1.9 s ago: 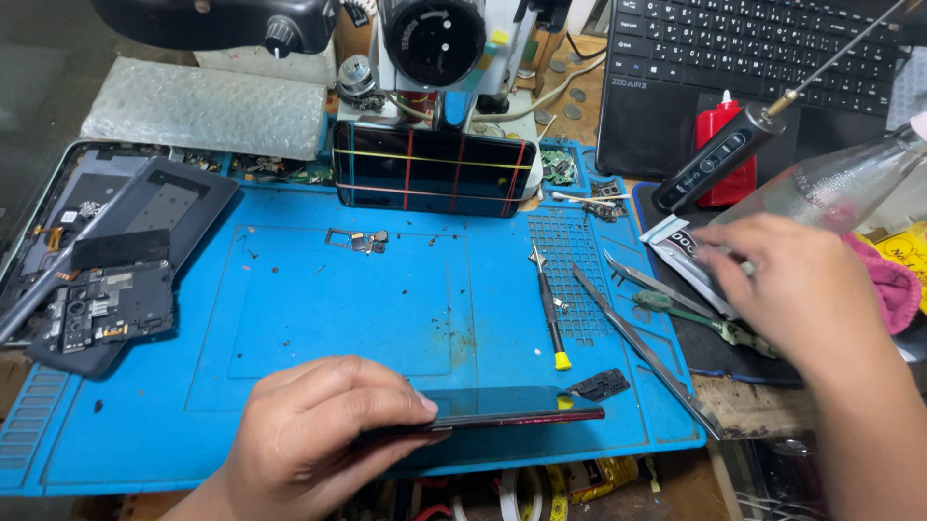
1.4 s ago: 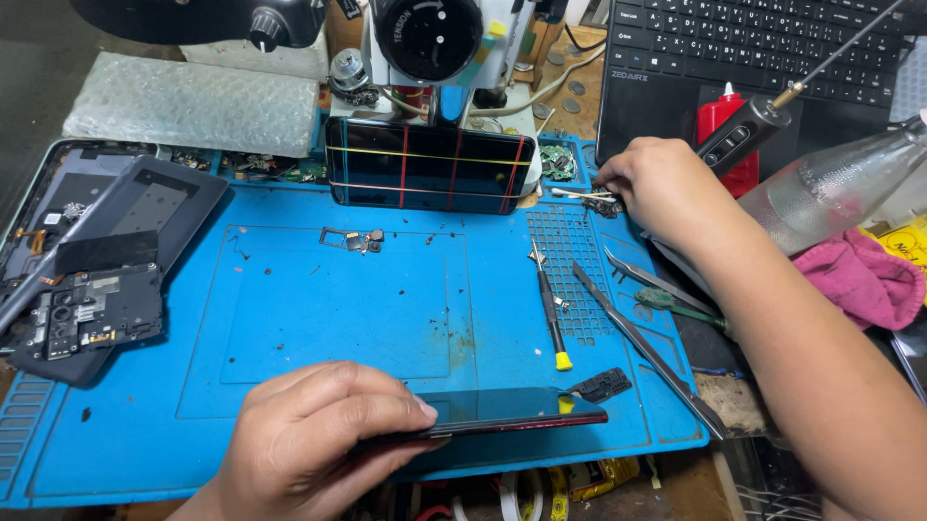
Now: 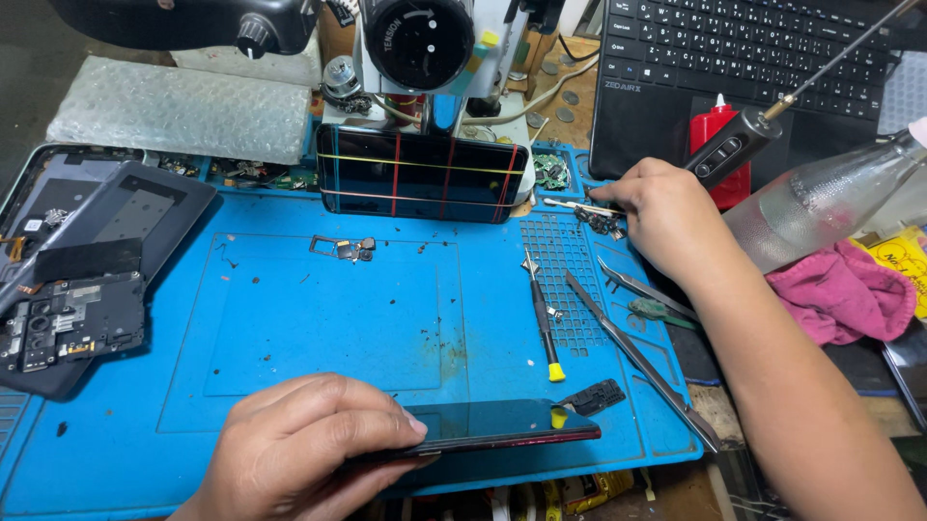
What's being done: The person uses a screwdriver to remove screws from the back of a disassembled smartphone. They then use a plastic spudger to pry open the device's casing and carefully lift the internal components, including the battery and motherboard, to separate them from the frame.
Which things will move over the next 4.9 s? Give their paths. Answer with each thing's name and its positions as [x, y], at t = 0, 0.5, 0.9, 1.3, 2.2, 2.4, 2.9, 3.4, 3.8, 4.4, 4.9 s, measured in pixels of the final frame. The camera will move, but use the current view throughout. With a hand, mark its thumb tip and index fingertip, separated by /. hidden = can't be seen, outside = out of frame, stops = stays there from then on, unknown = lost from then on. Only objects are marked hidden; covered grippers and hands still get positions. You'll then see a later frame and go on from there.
dark red smartphone with open back: [471, 431] [468, 433] [473, 437] [472, 438] [460, 436] [457, 424] [420, 423] [419, 421] [429, 419] [427, 424] [418, 403]
left hand: [417, 464]/[407, 432] [414, 466]/[407, 430] [412, 472]/[409, 436] [410, 474]/[406, 442] [409, 469]/[400, 431] [410, 451]/[405, 416] [412, 465]/[396, 411] [405, 436]/[402, 414] [407, 436]/[407, 414] [405, 448]/[411, 415] [383, 404]/[392, 374]
right hand: [631, 207]/[596, 189] [607, 203]/[601, 193] [602, 195]/[606, 193] [608, 191]/[608, 187] [640, 189]/[642, 197] [593, 285]/[580, 286] [480, 418]/[468, 386] [463, 421]/[449, 393] [485, 415]/[461, 384] [473, 413]/[458, 391] [531, 500]/[480, 468]

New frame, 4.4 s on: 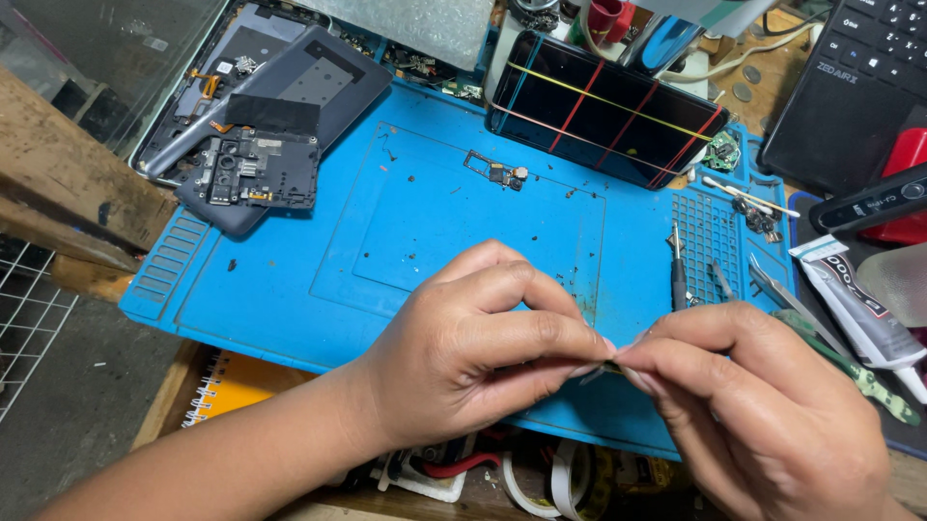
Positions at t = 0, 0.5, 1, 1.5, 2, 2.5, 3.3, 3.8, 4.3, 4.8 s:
dark red smartphone with open back: [611, 368] [613, 343] [620, 339] [624, 360] [601, 353] [590, 346] [599, 354] [623, 353] [611, 353] [609, 353]
left hand: [572, 383]/[601, 353] [572, 333]/[583, 306] [563, 310]/[582, 290] [578, 373]/[590, 324] [577, 373]/[578, 342] [573, 362]/[579, 336] [563, 359]/[583, 350] [563, 364]/[593, 346] [565, 364]/[597, 338] [557, 362]/[587, 341]
right hand: [638, 371]/[637, 345] [663, 474]/[630, 427] [519, 410]/[519, 381] [623, 433]/[625, 408] [638, 349]/[647, 342] [632, 338]/[628, 326] [619, 350]/[629, 333] [652, 375]/[641, 333] [658, 386]/[625, 342] [658, 380]/[620, 342]

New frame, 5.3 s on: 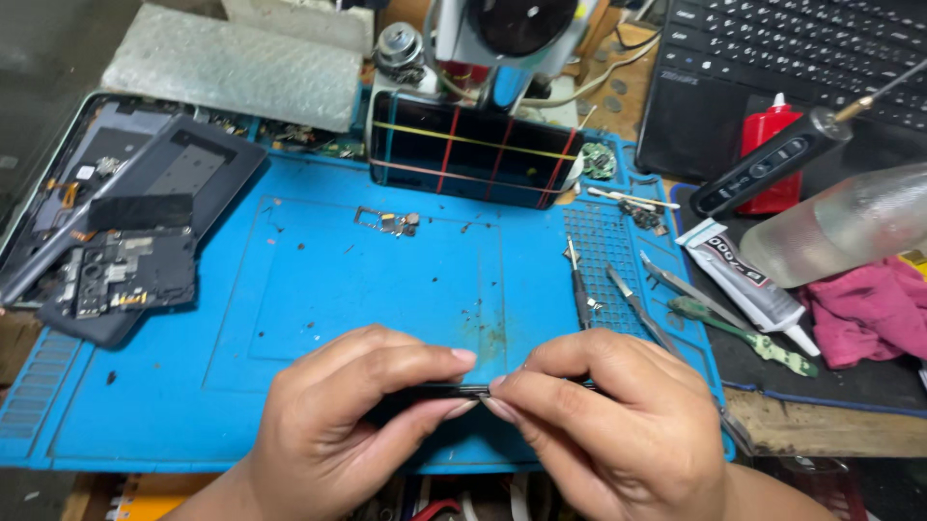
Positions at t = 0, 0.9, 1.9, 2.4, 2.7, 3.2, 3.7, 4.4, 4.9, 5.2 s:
dark red smartphone with open back: [481, 392] [504, 388] [509, 390] [515, 395] stops
small green circuit boards: [598, 161] [598, 161] [598, 161] [598, 161] [589, 141] [600, 133] [606, 126] [613, 117] [629, 110] [633, 108]
left hand: [452, 412]/[455, 367] [440, 389]/[441, 371] [445, 401]/[444, 376] [446, 406]/[445, 381] [448, 408]/[447, 383] [449, 406]/[449, 381] [448, 406]/[447, 381] [449, 408]/[446, 383] stops
right hand: [509, 402]/[508, 381] [656, 170]/[652, 166] [600, 167]/[598, 138] [616, 152]/[599, 120] [609, 169]/[583, 142] [607, 145]/[607, 121] [619, 136]/[617, 109] [629, 123]/[630, 97] [642, 120]/[643, 93] [643, 117]/[644, 91]

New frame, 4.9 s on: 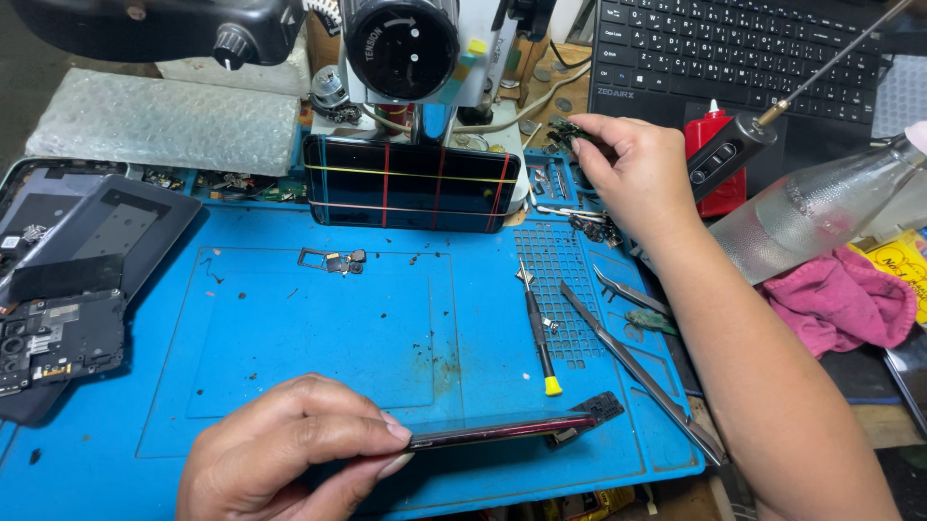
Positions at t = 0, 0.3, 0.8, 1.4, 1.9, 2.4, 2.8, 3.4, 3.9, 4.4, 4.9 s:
dark red smartphone with open back: [466, 433] [463, 432] [463, 438] [472, 472] [447, 489] [423, 493] [410, 502] [406, 503] [403, 504] [398, 502] [393, 502]
long metal tweezers: [639, 372] [639, 372] [639, 372] [639, 372] [639, 372] [633, 359] [603, 478] [546, 498] [547, 499] [564, 486] [564, 486]
small green circuit boards: [566, 135] [569, 132] [563, 137] [547, 194] stops
left hand: [401, 458]/[391, 433] [401, 456]/[391, 431] [397, 464]/[386, 439] [411, 491]/[407, 470] outside outside outside outside outside outside outside
right hand: [578, 144]/[575, 118] [577, 140]/[574, 117] [573, 148]/[567, 123] [576, 206]/[577, 183] [635, 355]/[626, 326] [598, 363]/[576, 323] [602, 520]/[559, 491] outside/[552, 503] outside/[557, 500] outside/[575, 487] outside/[575, 482]

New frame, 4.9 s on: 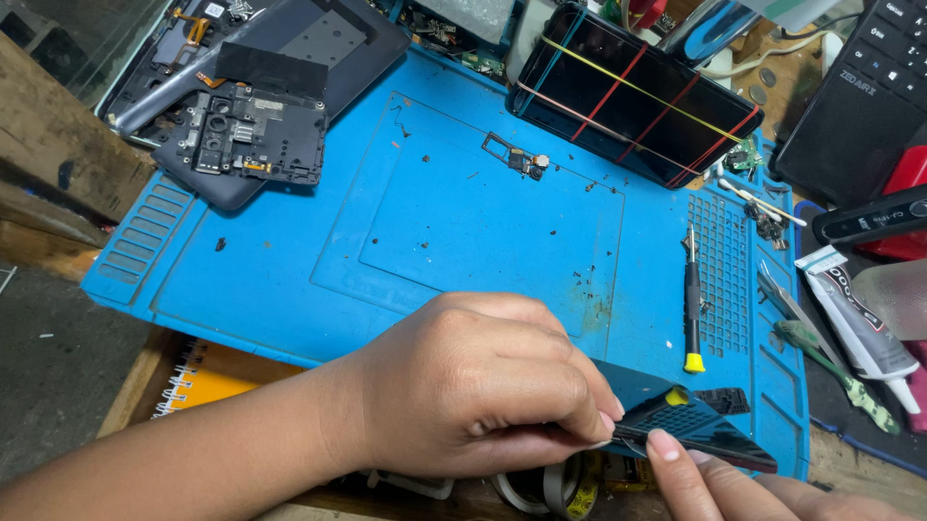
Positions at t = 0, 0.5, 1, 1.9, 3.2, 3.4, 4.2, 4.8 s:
dark red smartphone with open back: [634, 412] [631, 408] [628, 397] [637, 388] [632, 404] [632, 405] [643, 393] [639, 357]
long metal tweezers: [637, 447] [644, 434] [650, 407] [736, 392] [741, 438] [742, 440] [715, 406] [651, 358]
left hand: [585, 458]/[581, 435] [587, 446]/[584, 424] [598, 418]/[607, 391] [566, 394]/[598, 387] [587, 457]/[602, 448] [589, 457]/[604, 449] [585, 409]/[618, 402] [610, 372]/[632, 338]
right hand: [706, 505]/[672, 451] [725, 503]/[676, 450] [722, 440]/[690, 390] [763, 462]/[730, 403] [713, 517]/[680, 464] [712, 516]/[683, 463] [726, 453]/[684, 408] [729, 366]/[684, 332]

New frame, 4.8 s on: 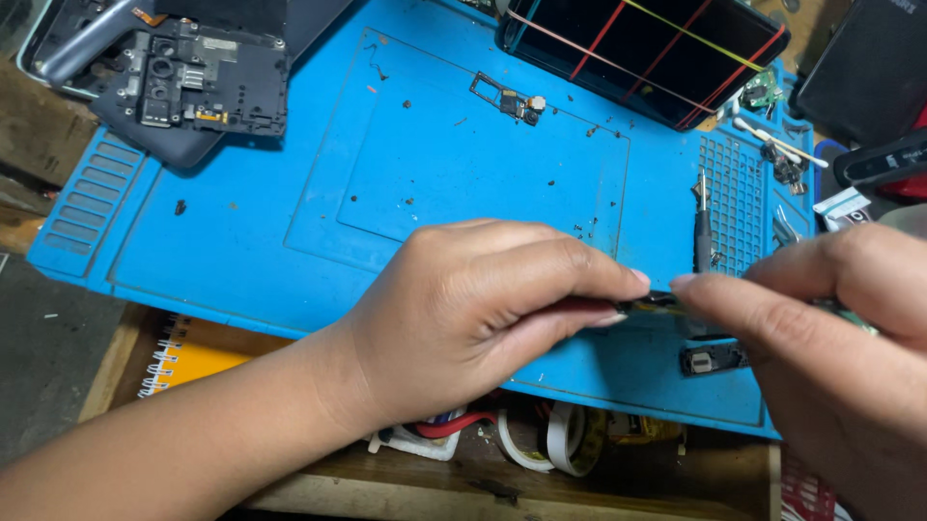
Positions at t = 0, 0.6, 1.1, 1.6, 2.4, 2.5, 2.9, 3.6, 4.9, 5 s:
dark red smartphone with open back: [645, 307] [662, 309] [665, 325] [671, 336] [663, 335] [664, 334] [661, 335] [660, 330] [662, 334] [679, 334]
long metal tweezers: [663, 298] [676, 285] [681, 275] [689, 275] [688, 278] [688, 276] [689, 276] [686, 274] [671, 294] [794, 259]
left hand: [612, 325]/[637, 286] [618, 314]/[641, 275] [628, 316]/[650, 278] [632, 324]/[647, 285] [633, 327]/[650, 284] [636, 324]/[649, 283] [634, 325]/[651, 282] [625, 321]/[640, 278] [619, 330]/[635, 274] [612, 327]/[629, 275]
right hand: [740, 318]/[692, 282] [728, 295]/[700, 270] [700, 283]/[702, 262] [714, 287]/[710, 266] [707, 289]/[703, 269] [702, 282]/[703, 271] [715, 291]/[708, 268] [711, 291]/[702, 271] [768, 317]/[703, 286] [811, 288]/[814, 256]

